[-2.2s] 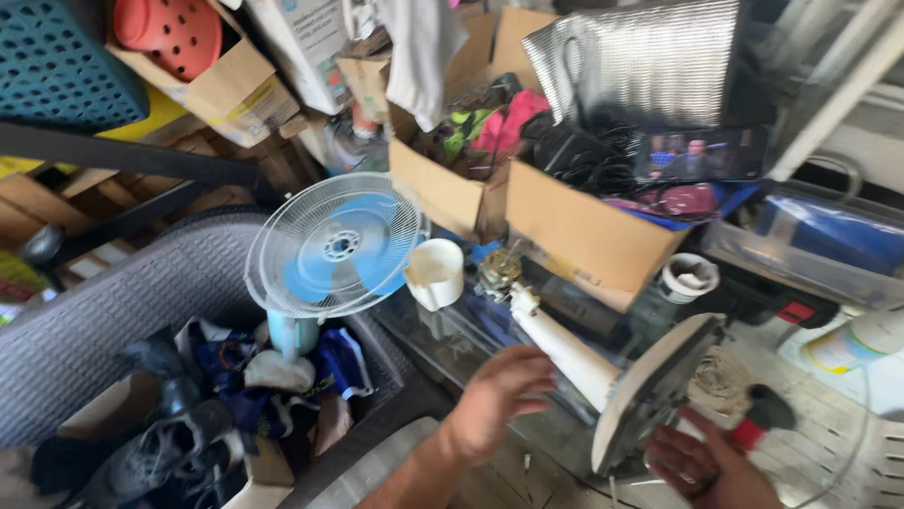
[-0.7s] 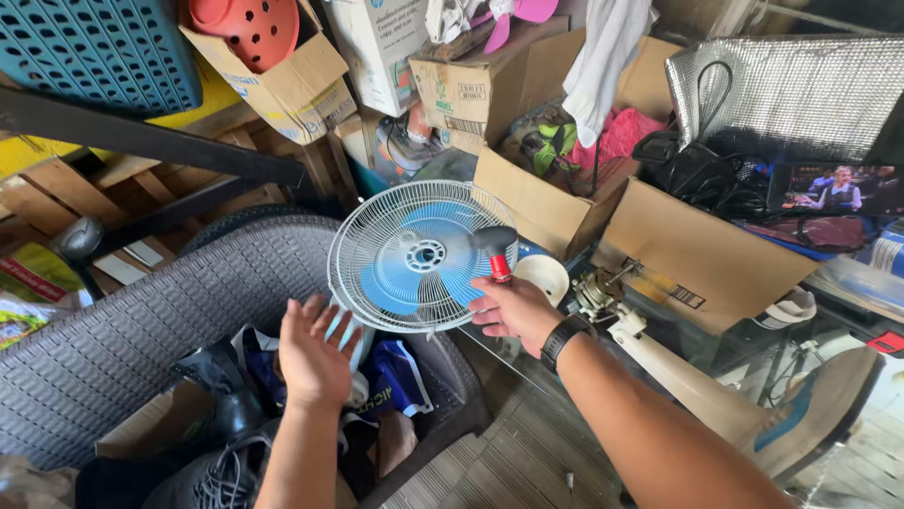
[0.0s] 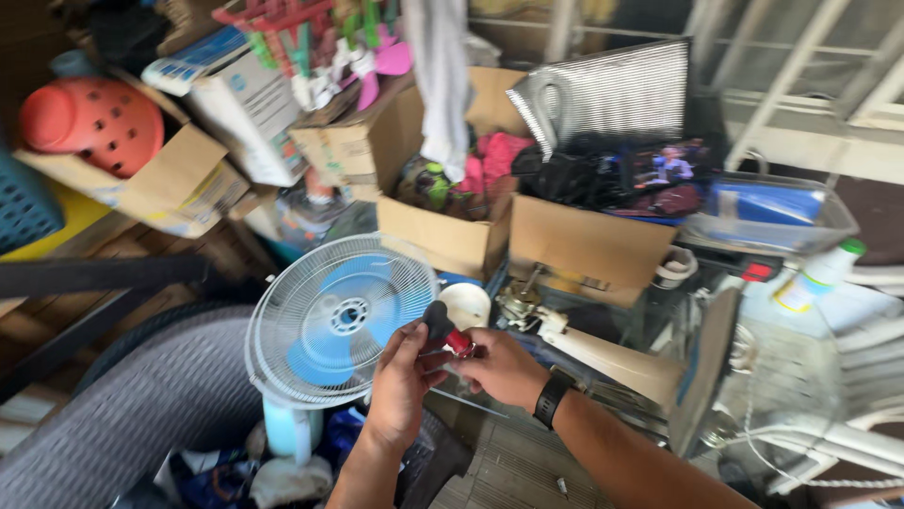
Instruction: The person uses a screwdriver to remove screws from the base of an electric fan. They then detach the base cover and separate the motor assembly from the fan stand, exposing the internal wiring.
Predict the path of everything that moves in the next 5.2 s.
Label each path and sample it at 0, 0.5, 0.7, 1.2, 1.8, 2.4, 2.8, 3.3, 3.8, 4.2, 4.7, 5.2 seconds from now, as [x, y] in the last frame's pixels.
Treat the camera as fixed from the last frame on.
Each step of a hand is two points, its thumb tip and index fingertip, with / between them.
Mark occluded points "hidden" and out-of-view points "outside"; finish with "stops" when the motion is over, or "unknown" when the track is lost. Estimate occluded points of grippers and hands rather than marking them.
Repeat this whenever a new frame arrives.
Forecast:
black and red T-handle screwdriver: [446, 334] [627, 297] [708, 304] [797, 301] [892, 214] [767, 181] [690, 176] [719, 156] [734, 159] [738, 146] [719, 146] [759, 127]
white fan stand with motor: [621, 365] [621, 365] [621, 365] [617, 354] [572, 311] [524, 328] [542, 309] [581, 319] hidden hidden hidden hidden
black fan base cover: [710, 370] [710, 370] [710, 370] [759, 405] [751, 316] [701, 313] [673, 284] [712, 262] [739, 255] [738, 242] [739, 246] [735, 238]
left hand: [416, 330]/[432, 322] [556, 320]/[572, 298] [699, 381]/[660, 352] [764, 387]/[715, 362] [693, 273]/[678, 269] [598, 236]/[594, 237] [588, 202]/[582, 199] [655, 199]/[597, 160] [712, 221]/[698, 200] [712, 217]/[696, 205] [710, 216]/[692, 206] [708, 211]/[689, 200]
right hand: [450, 365]/[449, 352] [638, 320]/[632, 286] [722, 315]/[707, 277] [804, 312]/[790, 276] [884, 229]/[877, 199] [759, 211]/[721, 193] [677, 207]/[648, 191] [682, 193]/[687, 167] [705, 198]/[694, 157] [761, 173]/[724, 113] [720, 184]/[704, 164] [778, 140]/[719, 105]

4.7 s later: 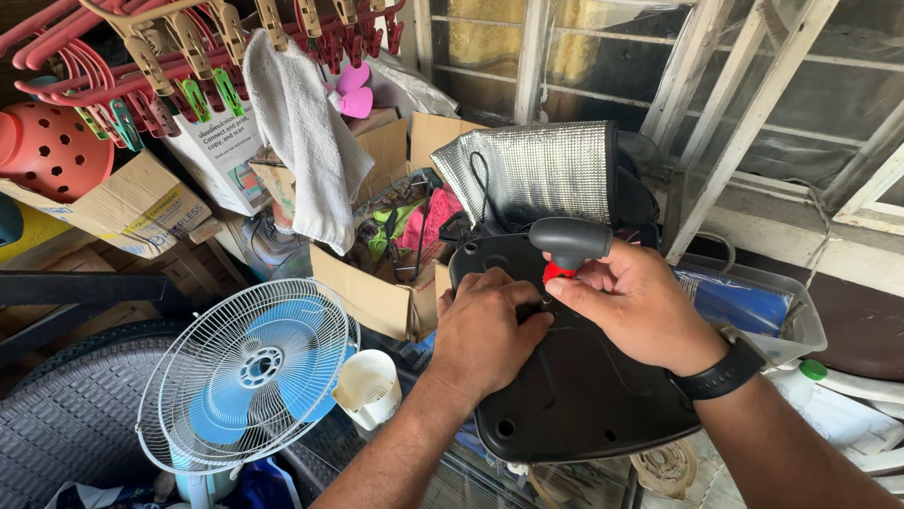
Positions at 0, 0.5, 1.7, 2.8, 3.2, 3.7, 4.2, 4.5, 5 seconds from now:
black and red T-handle screwdriver: [565, 249] [555, 250] [557, 251] [560, 258] [547, 256] [565, 252] [555, 249] [553, 241] [557, 255]
right hand: [559, 292]/[551, 265] [566, 271]/[519, 220] [563, 255]/[523, 231] [575, 265]/[547, 241] [575, 274]/[568, 247] [588, 275]/[594, 246] [557, 260]/[543, 230] [573, 260]/[585, 235] [562, 268]/[521, 233]

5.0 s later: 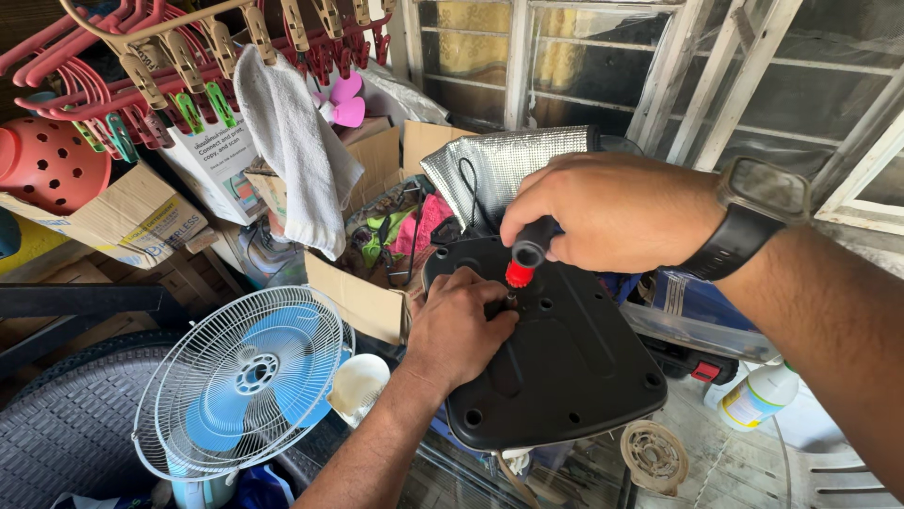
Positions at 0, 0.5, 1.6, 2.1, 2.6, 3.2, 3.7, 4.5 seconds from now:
right hand: [530, 270]/[493, 237] [530, 271]/[521, 233] [530, 275]/[494, 238] [535, 281]/[499, 243] [530, 274]/[510, 242] [536, 259]/[550, 230] [546, 263]/[561, 242] [542, 276]/[511, 240]

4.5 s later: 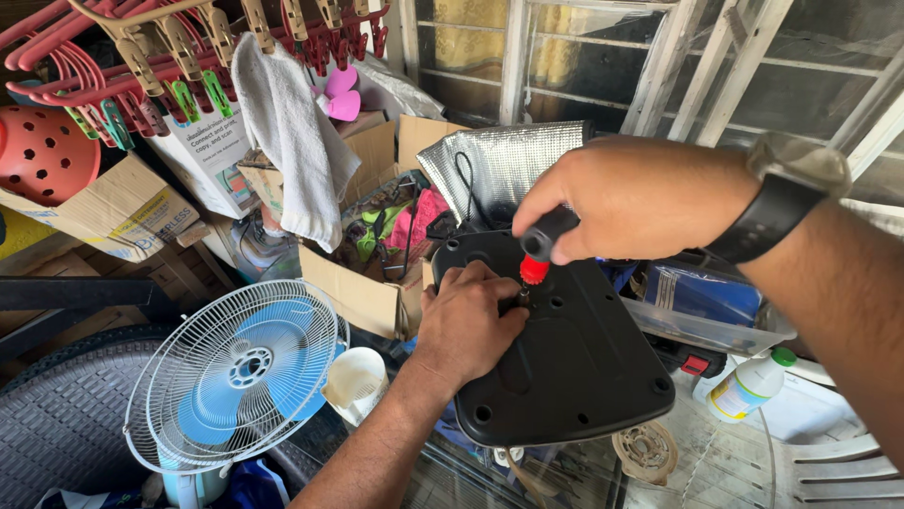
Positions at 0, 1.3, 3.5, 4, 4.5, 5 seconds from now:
black and red T-handle screwdriver: [541, 249] [722, 260] hidden hidden [746, 459] [746, 459]
white fan stand with motor: hidden hidden [535, 459] [481, 451] [483, 432] [477, 440]
black fan base cover: [555, 342] [557, 342] hidden hidden [558, 494] [560, 473]
left hand: [521, 320]/[519, 300] [486, 308]/[503, 268] outside/[455, 459] [435, 480]/[432, 456] [436, 447]/[433, 423] [427, 504]/[407, 449]
right hand: [547, 260]/[515, 226] [744, 229]/[723, 227] [665, 407]/[650, 388] [541, 470]/[536, 426] [608, 493]/[608, 493] [581, 499]/[601, 497]

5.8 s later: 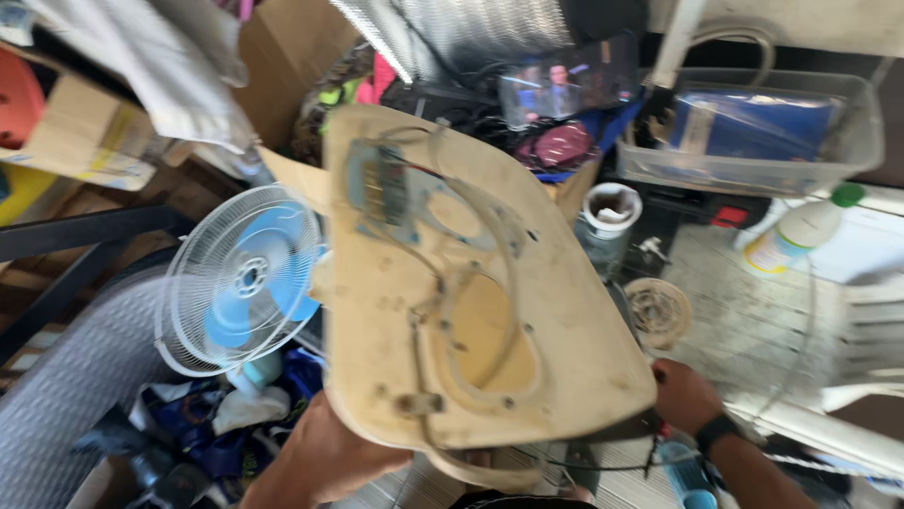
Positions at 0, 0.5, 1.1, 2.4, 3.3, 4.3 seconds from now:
white fan stand with motor: [452, 304] [415, 245] [391, 250] [305, 258] [346, 247] [351, 252]
black fan base cover: [624, 318] [556, 353] stops
small white knob with metal pin: [651, 249] [651, 249] [651, 249] [673, 241] hidden hidden
left hand: [409, 455]/[414, 386] [437, 410]/[428, 359] [434, 400]/[436, 343] [376, 339]/[370, 318] [381, 307]/[385, 279] [387, 260]/[412, 242]
right hand: [637, 380]/[645, 377] [626, 388]/[634, 386] [672, 386]/[673, 380] [668, 253]/[672, 240] [668, 235]/[668, 241] [578, 408]/[590, 321]

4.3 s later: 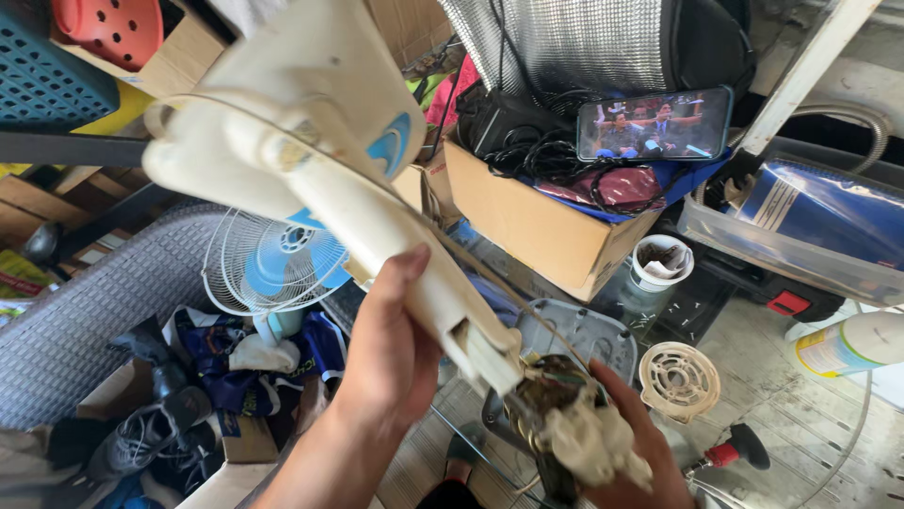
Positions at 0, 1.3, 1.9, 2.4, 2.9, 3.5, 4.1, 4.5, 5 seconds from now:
white fan stand with motor: [381, 240] [403, 315] [356, 313] [399, 368] [369, 388] [379, 334] [380, 333] [387, 337] [394, 324]
small white knob with metal pin: hidden hidden hidden [298, 189] [380, 482] [375, 469] [371, 458] [341, 388] [297, 364]
left hand: [415, 257]/[441, 246] [368, 308]/[429, 338] [372, 340]/[370, 278] [373, 334]/[351, 272] [332, 304]/[315, 260] [372, 306]/[346, 276] [369, 319]/[336, 288] [343, 333]/[348, 283] [327, 371]/[324, 331]
right hand: [563, 452]/[596, 367] [470, 383]/[468, 290] [415, 342]/[414, 269] [436, 225]/[434, 171] [487, 429]/[483, 424] [472, 466]/[471, 442] [448, 436]/[448, 411] [429, 362]/[426, 346] [393, 331]/[384, 309]

